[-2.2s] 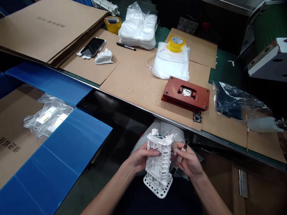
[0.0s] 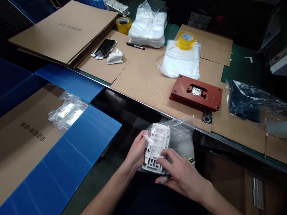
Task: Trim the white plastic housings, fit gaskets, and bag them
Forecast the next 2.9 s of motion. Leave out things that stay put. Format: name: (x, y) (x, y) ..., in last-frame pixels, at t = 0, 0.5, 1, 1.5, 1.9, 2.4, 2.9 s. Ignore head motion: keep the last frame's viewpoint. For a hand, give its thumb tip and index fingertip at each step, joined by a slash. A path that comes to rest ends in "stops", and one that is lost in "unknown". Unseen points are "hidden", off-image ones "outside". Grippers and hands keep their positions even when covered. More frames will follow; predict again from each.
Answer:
white plastic housing: (157, 148) (153, 141) (159, 135) (155, 140) (155, 135) (159, 136) (164, 136)
clear plastic bag: (173, 130) (160, 127) (153, 130) (152, 131) (155, 132) (174, 140) (181, 143)
beige utility knife: (176, 171) (179, 156) (177, 146) (182, 150) (182, 150) (206, 161) (222, 171)
left hand: (152, 131)/(152, 136) (137, 132)/(137, 133) (141, 135)/(144, 139) (144, 132)/(146, 130) (147, 142)/(145, 147) (165, 144)/(165, 128) (173, 155)/(179, 131)
right hand: (159, 180)/(157, 164) (163, 158)/(166, 157) (167, 137)/(169, 138) (168, 139)/(167, 144) (170, 140)/(170, 133) (194, 148)/(193, 143) (207, 153)/(205, 147)

